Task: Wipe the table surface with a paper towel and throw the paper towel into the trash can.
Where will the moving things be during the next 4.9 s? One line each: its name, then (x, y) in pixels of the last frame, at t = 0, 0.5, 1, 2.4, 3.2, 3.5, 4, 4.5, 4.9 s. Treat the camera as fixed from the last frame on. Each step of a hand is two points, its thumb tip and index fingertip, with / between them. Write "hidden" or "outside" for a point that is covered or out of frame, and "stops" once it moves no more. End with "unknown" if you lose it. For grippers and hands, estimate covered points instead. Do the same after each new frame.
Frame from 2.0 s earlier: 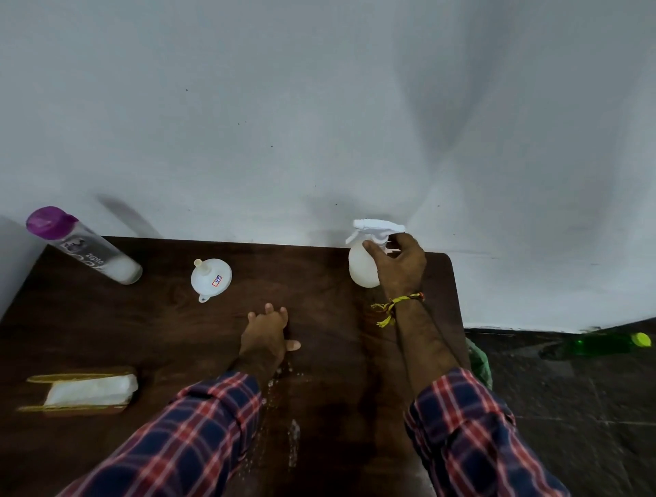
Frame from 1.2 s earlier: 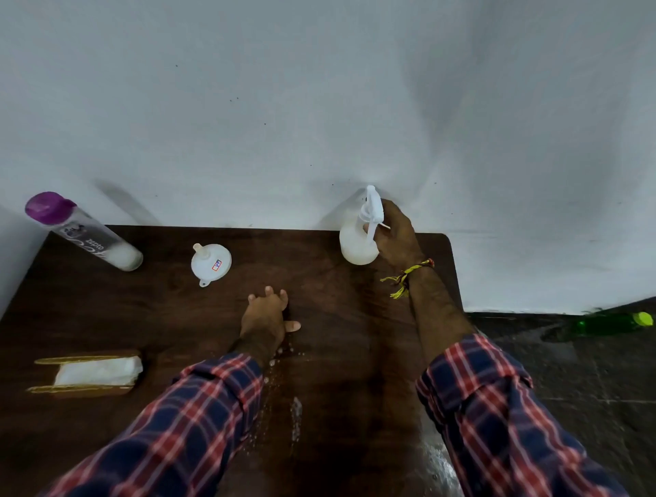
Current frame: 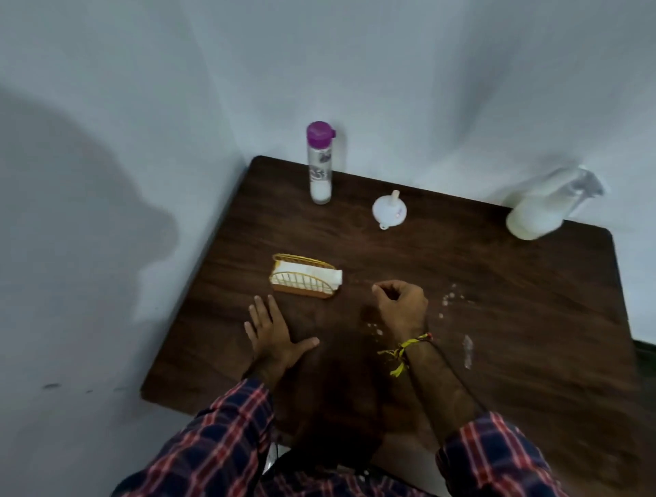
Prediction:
folded white paper towel: (310, 274) (306, 273) (298, 268) (436, 307) (393, 277) (406, 271) (380, 322) (399, 349) (411, 372)
left hand: (319, 337)/(267, 297) (323, 337)/(267, 297) (321, 338)/(268, 298) (367, 315)/(362, 295) (354, 309)/(353, 288) (353, 310)/(354, 289) (352, 307)/(351, 286) (354, 331)/(353, 309) (360, 355)/(356, 328)
right hand: (376, 286)/(375, 287) (335, 269)/(340, 270) (323, 267)/(324, 265) (455, 298)/(454, 281) (378, 295)/(386, 282) (390, 286)/(399, 269) (364, 348)/(368, 325) (381, 372)/(390, 351) (390, 393)/(401, 372)

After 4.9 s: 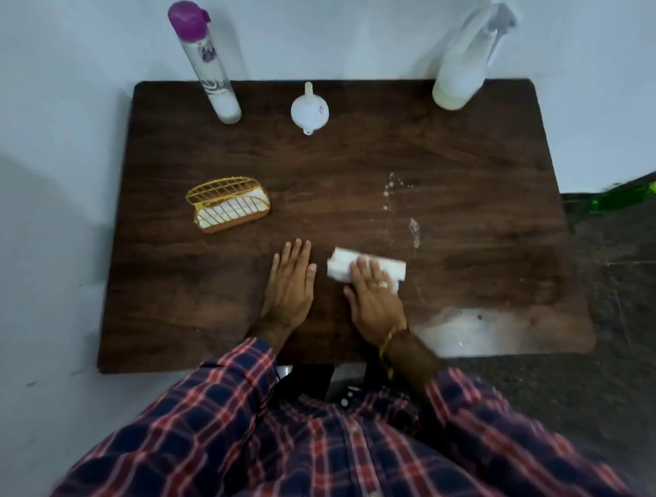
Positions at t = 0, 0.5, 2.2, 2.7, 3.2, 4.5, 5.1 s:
folded white paper towel: (366, 267) (375, 259) hidden hidden (429, 233) (524, 252) (447, 212)
left hand: (310, 264)/(303, 242) (322, 265)/(309, 245) (340, 231)/(311, 206) (342, 231)/(314, 207) (341, 230)/(317, 204) (438, 273)/(431, 243) (406, 249)/(387, 223)

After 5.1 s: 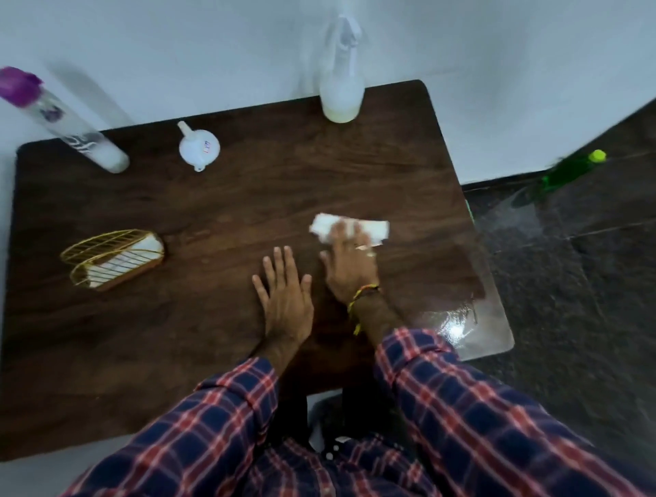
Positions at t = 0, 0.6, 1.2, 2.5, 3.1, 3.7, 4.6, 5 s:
folded white paper towel: (350, 230) (279, 226) (284, 295) (543, 238) (486, 202) (490, 179) hidden hidden
left hand: (306, 276)/(286, 252) (248, 276)/(233, 252) (231, 300)/(225, 271) (473, 205)/(451, 183) (469, 207)/(443, 185) (466, 208)/(442, 186) (415, 228)/(404, 210) (263, 282)/(261, 270)
right hand: (328, 254)/(344, 236) (263, 252)/(270, 229) (301, 292)/(310, 278) (554, 248)/(560, 241) (499, 202)/(498, 200) (509, 169)/(510, 168) (483, 210)/(477, 225) (359, 254)/(360, 248)

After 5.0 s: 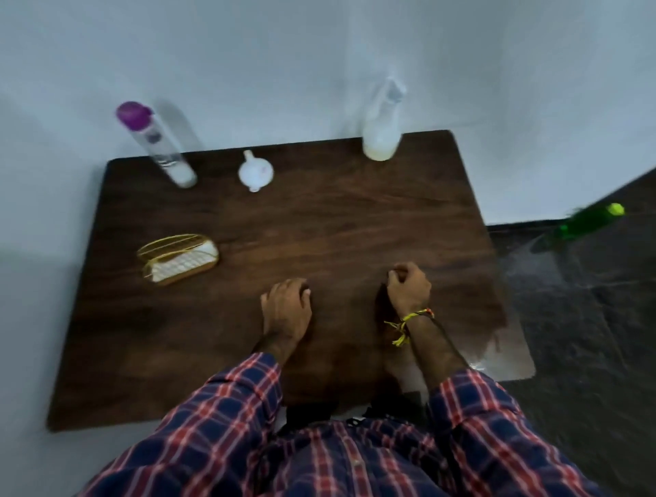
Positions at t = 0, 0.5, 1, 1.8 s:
left hand: (305, 290)/(303, 280) (264, 303)/(259, 286) (270, 286)/(260, 266) (204, 256)/(200, 236)
right hand: (393, 273)/(394, 268) (334, 280)/(335, 276) (340, 253)/(341, 254) (317, 156)/(317, 159)

